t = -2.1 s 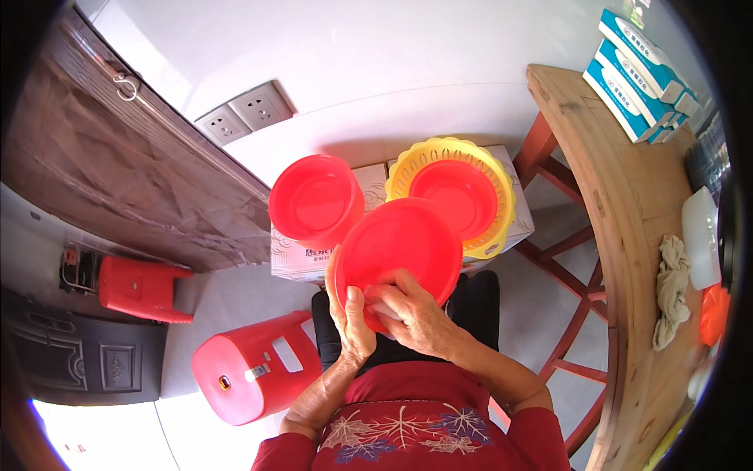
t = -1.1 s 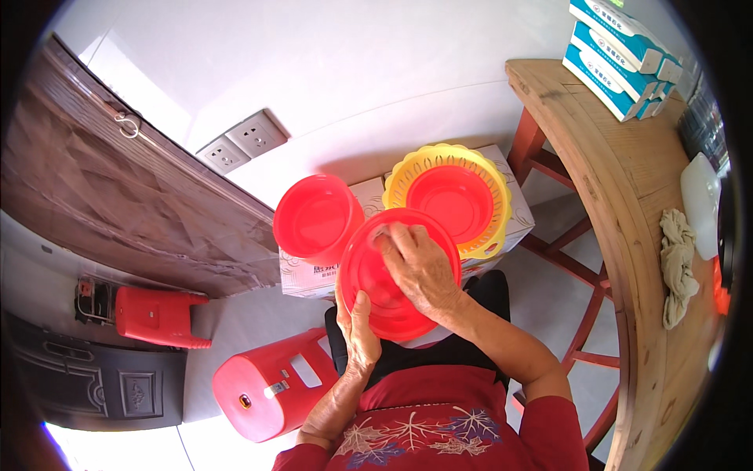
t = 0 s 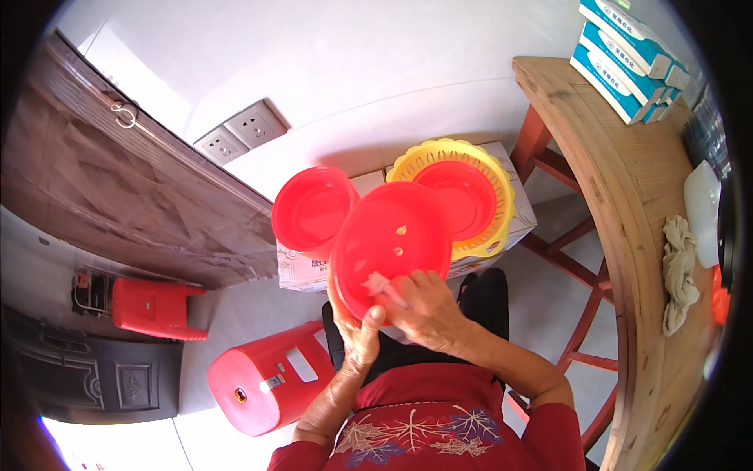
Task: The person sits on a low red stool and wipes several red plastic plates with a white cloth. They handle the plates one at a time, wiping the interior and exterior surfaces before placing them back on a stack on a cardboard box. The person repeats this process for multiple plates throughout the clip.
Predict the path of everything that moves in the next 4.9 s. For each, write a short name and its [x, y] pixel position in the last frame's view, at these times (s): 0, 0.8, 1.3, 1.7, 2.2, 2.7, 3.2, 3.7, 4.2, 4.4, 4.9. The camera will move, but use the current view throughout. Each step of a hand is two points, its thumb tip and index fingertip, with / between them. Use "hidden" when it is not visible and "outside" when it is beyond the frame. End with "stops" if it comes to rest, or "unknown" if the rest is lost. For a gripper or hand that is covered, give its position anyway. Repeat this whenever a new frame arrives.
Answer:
red plastic bowl: [392, 251] [381, 262] [381, 265] [373, 263] [403, 285] [404, 278] [407, 290] [418, 286] [418, 283] [403, 274] [402, 273]
white cloth: [384, 287] [390, 288] [395, 287] [376, 299] [387, 241] [437, 225] [380, 220] [414, 213] [370, 261] [406, 228] [363, 299]
left hand: [371, 308]/[337, 263] [355, 302]/[335, 271] [333, 294]/[320, 250] [346, 308]/[313, 271] [362, 290]/[354, 259] [361, 284]/[357, 255] [363, 285]/[365, 258] [374, 283]/[375, 255] [353, 284]/[373, 264] [353, 290]/[357, 258] [333, 289]/[360, 276]
right hand: [392, 315]/[386, 302] [386, 314]/[384, 294] [409, 310]/[401, 304] [389, 326]/[377, 306] [405, 255]/[390, 243] [440, 247]/[428, 225] [397, 244]/[388, 226] [424, 239]/[416, 217] [375, 283]/[370, 268] [404, 246]/[407, 231] [379, 321]/[361, 304]

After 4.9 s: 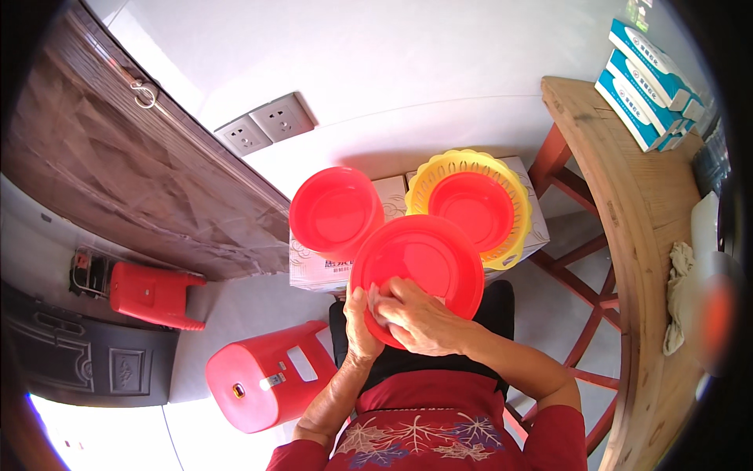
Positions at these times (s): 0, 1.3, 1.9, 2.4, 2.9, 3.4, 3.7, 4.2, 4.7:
red plastic bowl: [418, 280] [411, 277] [407, 277] [408, 284] [406, 281] [421, 289] [399, 277] [406, 269] [320, 235]
white cloth: [379, 304] [416, 240] [417, 254] [428, 291] [437, 252] [392, 272] [407, 301] [359, 276] [421, 322]
left hand: [348, 292]/[375, 280] [370, 297]/[362, 261] [366, 299]/[355, 261] [371, 303]/[355, 265] [377, 300]/[358, 260] [377, 305]/[368, 270] [363, 298]/[346, 263] [332, 294]/[354, 265] [283, 266]/[275, 237]
right hand: [393, 326]/[377, 308] [408, 267]/[418, 238] [408, 277]/[417, 251] [434, 307]/[426, 290] [448, 280]/[436, 254] [398, 288]/[391, 261] [409, 317]/[406, 300] [371, 288]/[351, 267] [429, 332]/[415, 316]

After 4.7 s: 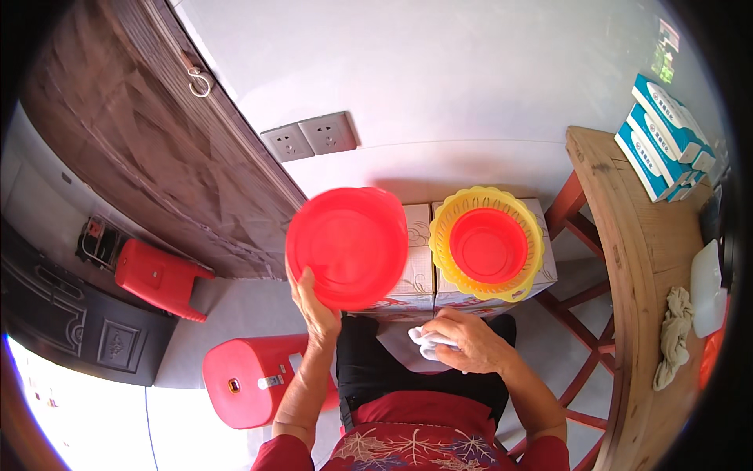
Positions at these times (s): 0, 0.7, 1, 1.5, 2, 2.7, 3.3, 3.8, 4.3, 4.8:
red plastic bowl: [347, 247] [360, 227] stops
red plastic bowl: [488, 246] [488, 246] [488, 246] [488, 246] [490, 247] [461, 280] [452, 291] [442, 278] [450, 273] [432, 283]
white cloth: [429, 340] [437, 367] [447, 369] [469, 368] [531, 264] [452, 248] [433, 268] [421, 305] [443, 305] [456, 274]
left hand: [308, 271]/[302, 242] [324, 231]/[306, 216] [361, 234]/[336, 211] [453, 253]/[439, 223] [455, 247]/[450, 245] [410, 279]/[415, 265] [403, 289]/[403, 271] [395, 287]/[389, 263] [416, 284]/[383, 240] [394, 304]/[374, 266]
right hand: [436, 351]/[425, 334] [444, 370]/[430, 358] [452, 373]/[439, 361] [473, 373]/[462, 356] [531, 267]/[544, 241] [437, 272]/[449, 243] [433, 290]/[433, 260] [421, 327]/[422, 306] [444, 323]/[437, 311] [463, 300]/[457, 283]

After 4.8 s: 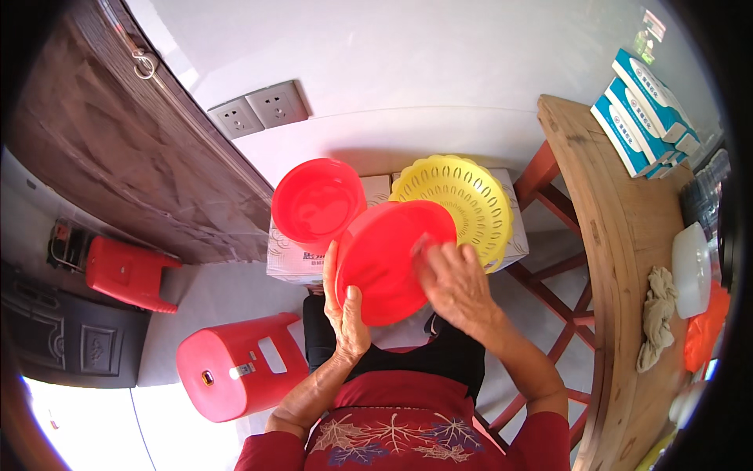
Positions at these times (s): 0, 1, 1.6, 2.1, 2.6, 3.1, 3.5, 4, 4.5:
red plastic bowl: [395, 261] [405, 268] [402, 267] [398, 264] [402, 270] [410, 275] [405, 271] [418, 287] [427, 292]
white cloth: [422, 250] [430, 245] [413, 291] [380, 304] [432, 243] [384, 250] [388, 288] [397, 217] [408, 233]
left hand: [355, 286]/[332, 244] [370, 284]/[348, 241] [374, 258]/[353, 217] [357, 297]/[323, 256] [362, 285]/[343, 248] [360, 283]/[359, 257] [351, 281]/[356, 256] [364, 288]/[369, 261] [377, 288]/[378, 258]
right hand: [431, 278]/[424, 260] [440, 265]/[435, 252] [417, 310]/[412, 302] [383, 335]/[378, 312] [430, 275]/[430, 246] [378, 279]/[379, 246] [384, 305]/[390, 283] [393, 248]/[391, 232] [403, 262]/[402, 256]

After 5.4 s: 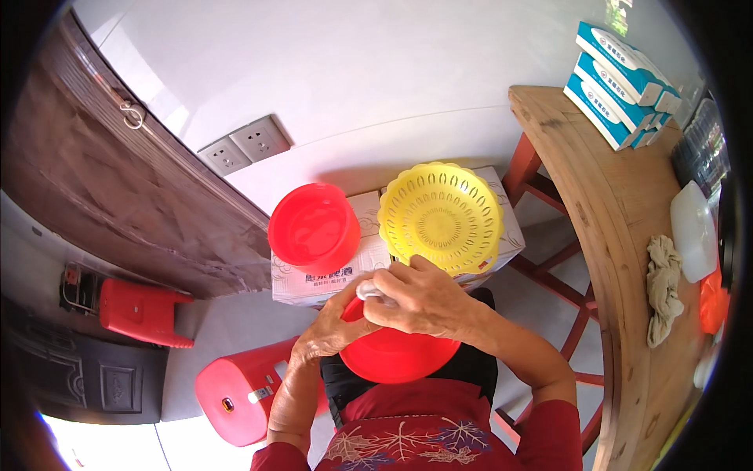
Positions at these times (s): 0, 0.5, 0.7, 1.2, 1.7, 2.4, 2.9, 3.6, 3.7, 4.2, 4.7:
red plastic bowl: [399, 331] [393, 297] [399, 294] [400, 289] [400, 290] [387, 284] [388, 283] [390, 286] [391, 286] [408, 301] [396, 295]
white cloth: [373, 292] [433, 288] [438, 280] [359, 279] [363, 279] [356, 320] [423, 250] [394, 256] [400, 276] [368, 258] [414, 290]
left hand: [381, 309]/[377, 273] [351, 287]/[345, 260] [360, 287]/[356, 263] [342, 289]/[352, 269] [339, 290]/[352, 273] [330, 298]/[331, 275] [334, 298]/[338, 272] [338, 293]/[346, 273] [334, 294]/[345, 275] [362, 294]/[359, 270] [352, 292]/[350, 267]
right hand: [383, 303]/[386, 301] [427, 285]/[427, 271] [440, 276]/[437, 268] [369, 310]/[357, 298] [374, 306]/[367, 290] [361, 336]/[352, 322] [426, 277]/[427, 264] [390, 276]/[394, 254] [399, 297]/[402, 276] [374, 269]/[363, 247] [422, 299]/[413, 276]

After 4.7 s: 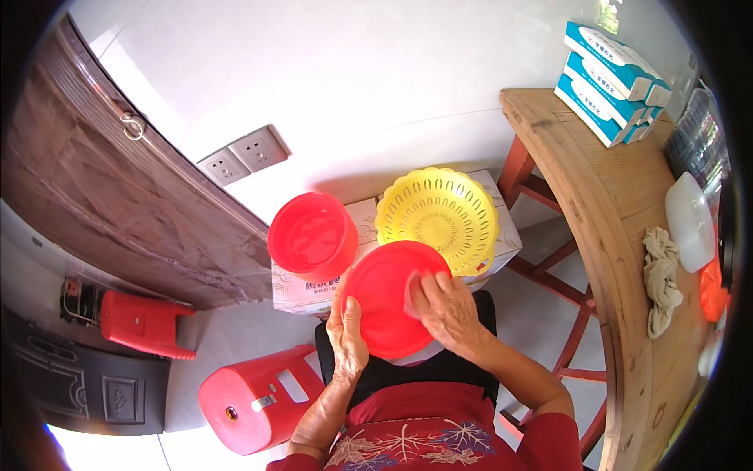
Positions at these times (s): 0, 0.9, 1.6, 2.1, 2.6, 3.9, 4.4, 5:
red plastic bowl: [395, 299] [406, 290] [417, 297] [411, 285] [411, 259] [393, 269] [386, 271] [403, 303]
white cloth: [413, 294] [414, 343] [425, 273] [464, 346] [413, 283] [372, 309] [413, 291] [420, 267]
left hand: [352, 297]/[350, 273] [356, 300]/[347, 276] [391, 355]/[397, 343] [391, 340]/[391, 332] [408, 315]/[410, 301] [354, 313]/[362, 292] [350, 305]/[361, 281] [384, 331]/[396, 321]
right hand: [421, 303]/[411, 280] [410, 347]/[407, 336] [431, 288]/[426, 267] [457, 356]/[450, 341] [400, 287]/[401, 268] [374, 339]/[363, 323] [414, 308]/[411, 285] [421, 278]/[413, 260]

